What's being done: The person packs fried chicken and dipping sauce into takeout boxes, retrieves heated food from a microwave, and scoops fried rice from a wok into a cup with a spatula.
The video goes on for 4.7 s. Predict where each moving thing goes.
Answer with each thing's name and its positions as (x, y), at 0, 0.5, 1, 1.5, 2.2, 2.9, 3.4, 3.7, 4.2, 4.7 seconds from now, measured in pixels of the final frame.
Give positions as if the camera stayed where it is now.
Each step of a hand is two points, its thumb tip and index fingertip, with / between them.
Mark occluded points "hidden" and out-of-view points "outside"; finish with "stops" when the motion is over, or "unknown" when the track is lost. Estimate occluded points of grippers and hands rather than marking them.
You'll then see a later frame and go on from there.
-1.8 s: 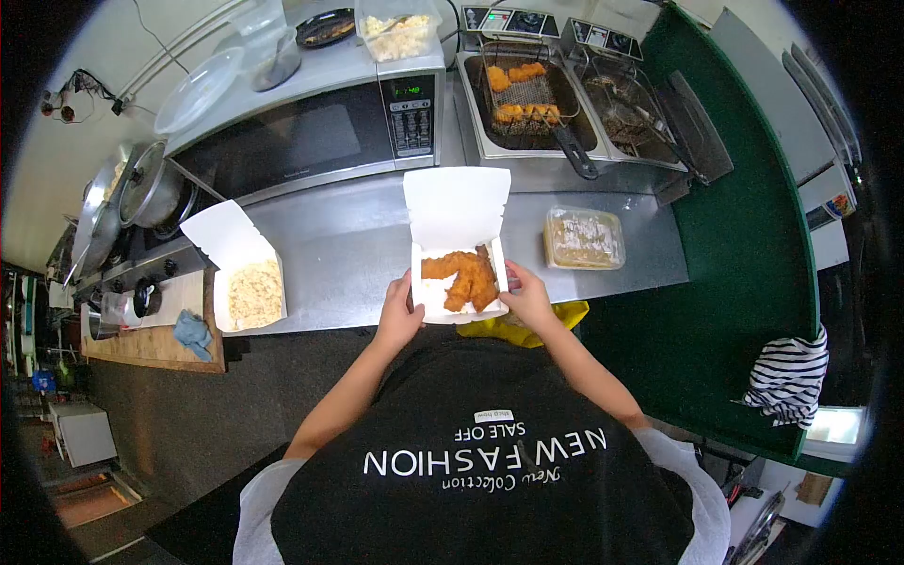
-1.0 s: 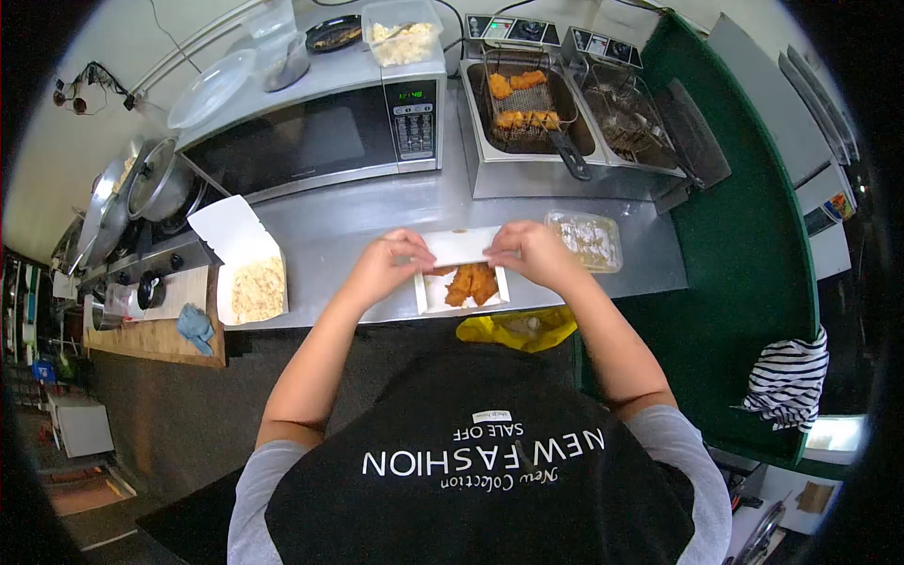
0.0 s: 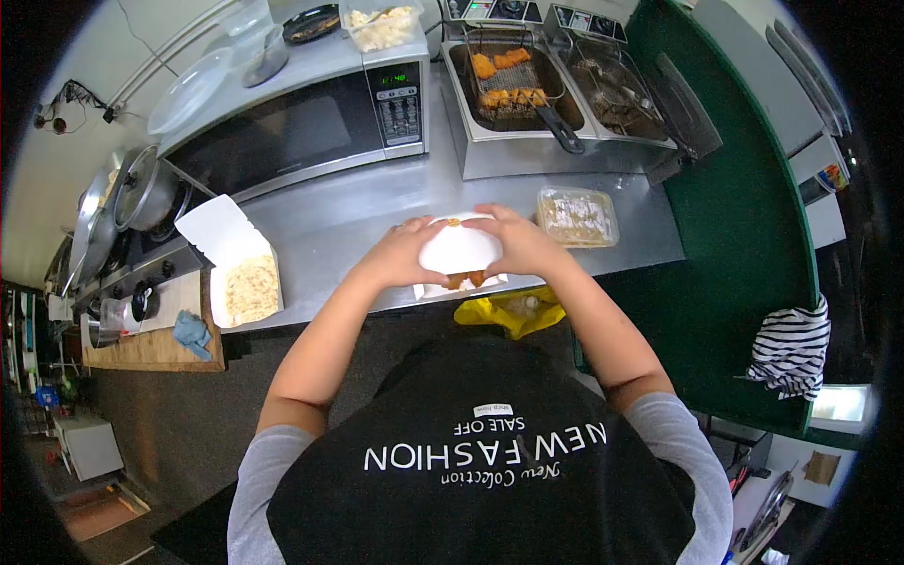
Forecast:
left hand: (440, 280)/(441, 222) (439, 279)/(447, 232) (438, 298)/(450, 253) (443, 299)/(451, 255) (443, 293)/(454, 252) (444, 295)/(461, 245) (454, 284)/(473, 229) (453, 285)/(473, 231) (451, 290)/(472, 235) (452, 282)/(469, 227)
right hand: (490, 277)/(470, 222) (492, 270)/(470, 233) (501, 285)/(495, 259) (471, 297)/(490, 260) (470, 297)/(488, 262) (469, 292)/(487, 262) (466, 284)/(498, 252) (467, 284)/(498, 254) (467, 286)/(502, 255) (488, 274)/(497, 275)

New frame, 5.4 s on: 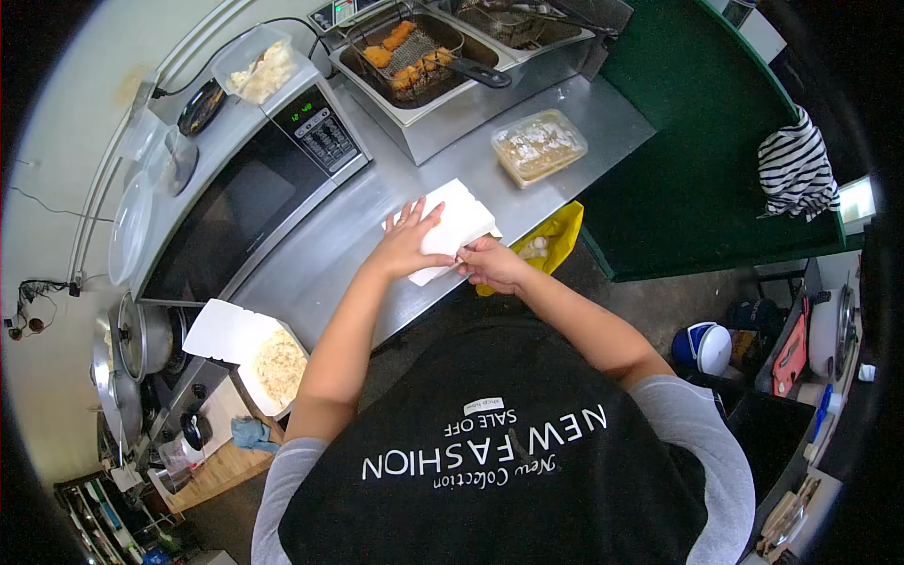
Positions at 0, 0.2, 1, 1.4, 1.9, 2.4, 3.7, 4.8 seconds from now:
left hand: (451, 265)/(442, 205) (448, 266)/(441, 203) (449, 267)/(446, 204) (451, 268)/(447, 206) (451, 271)/(448, 208) (451, 271)/(447, 209) (462, 270)/(469, 225) (433, 290)/(427, 273)
right hand: (455, 249)/(450, 256) (455, 247)/(449, 252) (491, 261)/(493, 217) (475, 261)/(486, 210) (472, 265)/(474, 224) (470, 259)/(475, 226) (479, 224)/(480, 198) (464, 244)/(449, 230)

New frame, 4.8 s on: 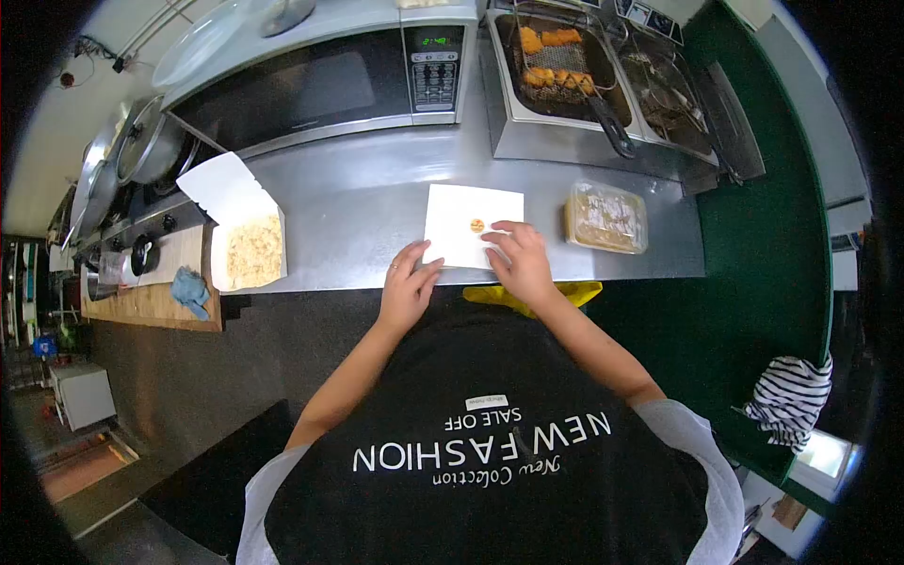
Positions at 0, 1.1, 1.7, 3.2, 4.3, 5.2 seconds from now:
white takeout box with orange logo: (475, 226) (473, 226) (478, 228) (678, 218) hidden hidden
left hand: (435, 277)/(441, 260) (427, 256)/(408, 221) (438, 232)/(429, 212) (515, 314)/(505, 301) (487, 513)/(495, 515) (519, 540)/(524, 539)
right hand: (490, 258)/(486, 237) (477, 231)/(479, 197) (504, 222)/(533, 199) (662, 270)/(673, 253) (524, 363)/(509, 356) (509, 350)/(500, 338)

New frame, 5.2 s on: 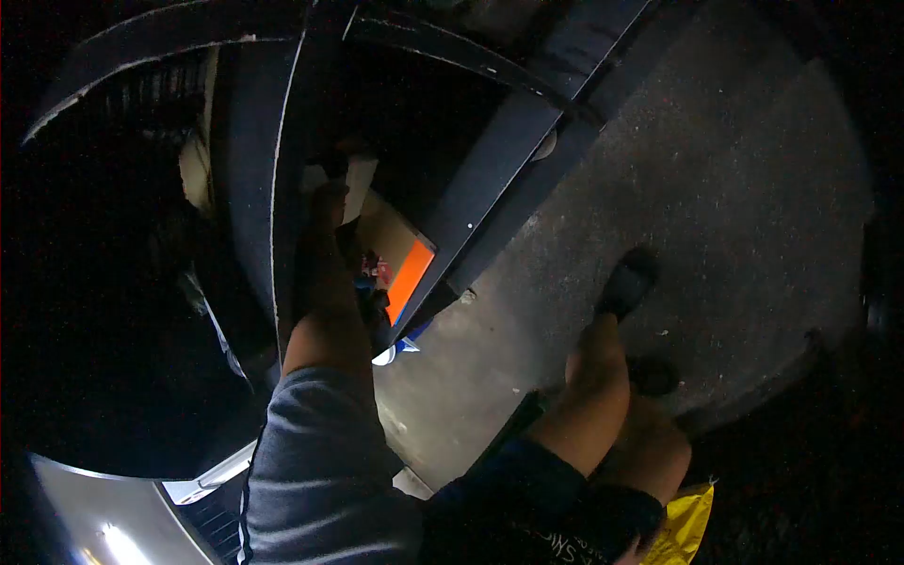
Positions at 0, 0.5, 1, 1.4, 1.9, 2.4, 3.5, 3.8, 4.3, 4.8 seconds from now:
white paper takeout box: (346, 181) (367, 288) outside hidden hidden hidden hidden hidden hidden hidden
left hand: (337, 222)/(336, 226) (337, 243)/(336, 245) (503, 534)/(505, 528) unknown
right hand: (633, 515)/(650, 508) (635, 528)/(652, 519) outside unknown

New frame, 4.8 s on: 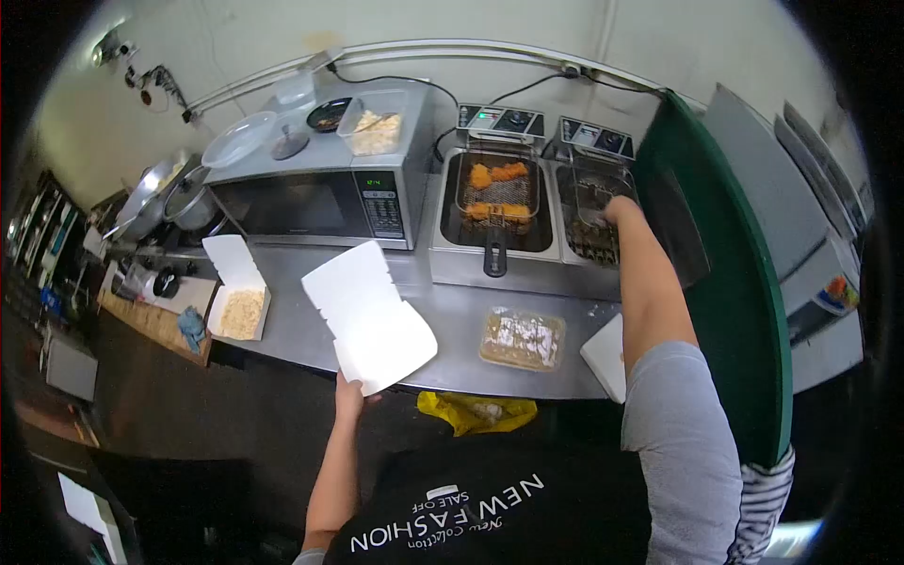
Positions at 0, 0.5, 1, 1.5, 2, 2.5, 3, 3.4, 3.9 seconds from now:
metal tongs: (599, 209) (567, 146) (497, 194) (463, 213) (368, 353) (467, 171) (501, 197) (454, 177) (367, 356)
fried chicken piece: (480, 210) (480, 210) (481, 207) (427, 207) (358, 333) stops
fried chicken piece: (514, 212) (514, 212) (514, 212) (514, 212) (514, 212) (514, 212) (513, 213) (457, 189) (375, 361)
left hand: (356, 382)/(346, 363) (354, 367)/(349, 364) (355, 374)/(352, 368) (354, 358)/(355, 345) (362, 368)/(356, 343) (361, 367)/(353, 344) (349, 379)/(335, 359) (357, 376)/(343, 352) (358, 374)/(349, 345)
right hand: (602, 216)/(609, 211) (598, 170)/(601, 150) (532, 199)/(521, 181) (546, 245)/(535, 209) (402, 388)/(414, 372) (530, 227)/(549, 188) (545, 184)/(541, 176) (540, 201)/(528, 172) (416, 379)/(420, 358)

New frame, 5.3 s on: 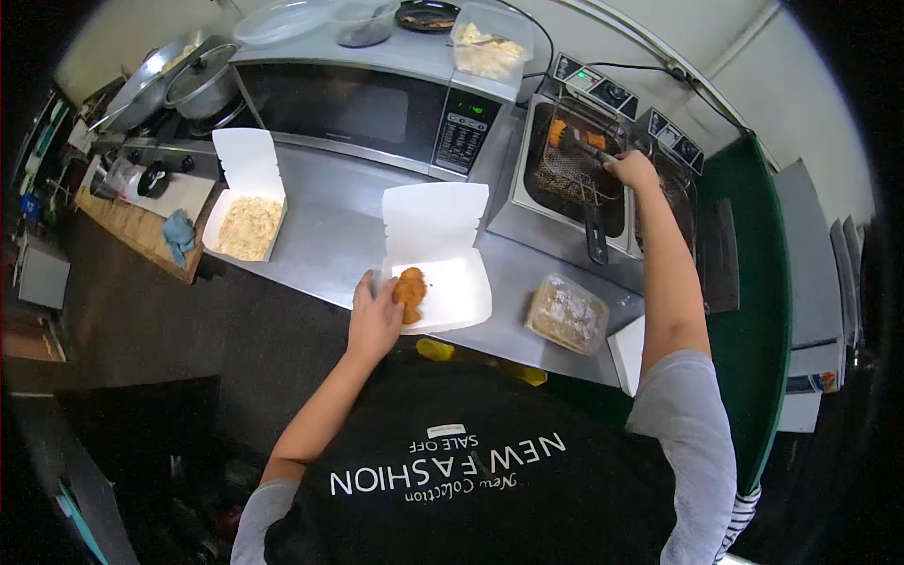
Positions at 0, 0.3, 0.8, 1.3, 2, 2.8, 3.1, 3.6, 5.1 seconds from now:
metal tongs: (593, 151) (594, 145) (507, 298) (469, 319) (639, 181) (602, 197) (482, 303) (480, 300) hidden
fried chicken piece: (558, 133) (562, 128) (448, 268) (427, 301) (428, 304) (428, 304) (428, 304) (428, 304) hidden
fried chicken piece: (595, 140) (595, 140) (595, 140) (595, 140) (575, 135) (542, 128) (431, 259) (413, 282) hidden
left hand: (399, 306)/(394, 282) (389, 310)/(383, 286) (379, 298)/(381, 274) (398, 307)/(401, 278) (396, 309)/(389, 270) (388, 328)/(375, 287) (392, 326)/(387, 281) (385, 321)/(385, 276) unknown
right hand: (604, 164)/(614, 165) (610, 162)/(613, 157) (550, 345)/(552, 309) (499, 345)/(502, 324) (667, 249)/(677, 215) (640, 263)/(641, 230) (515, 338)/(520, 313) (504, 336)/(514, 312) unknown

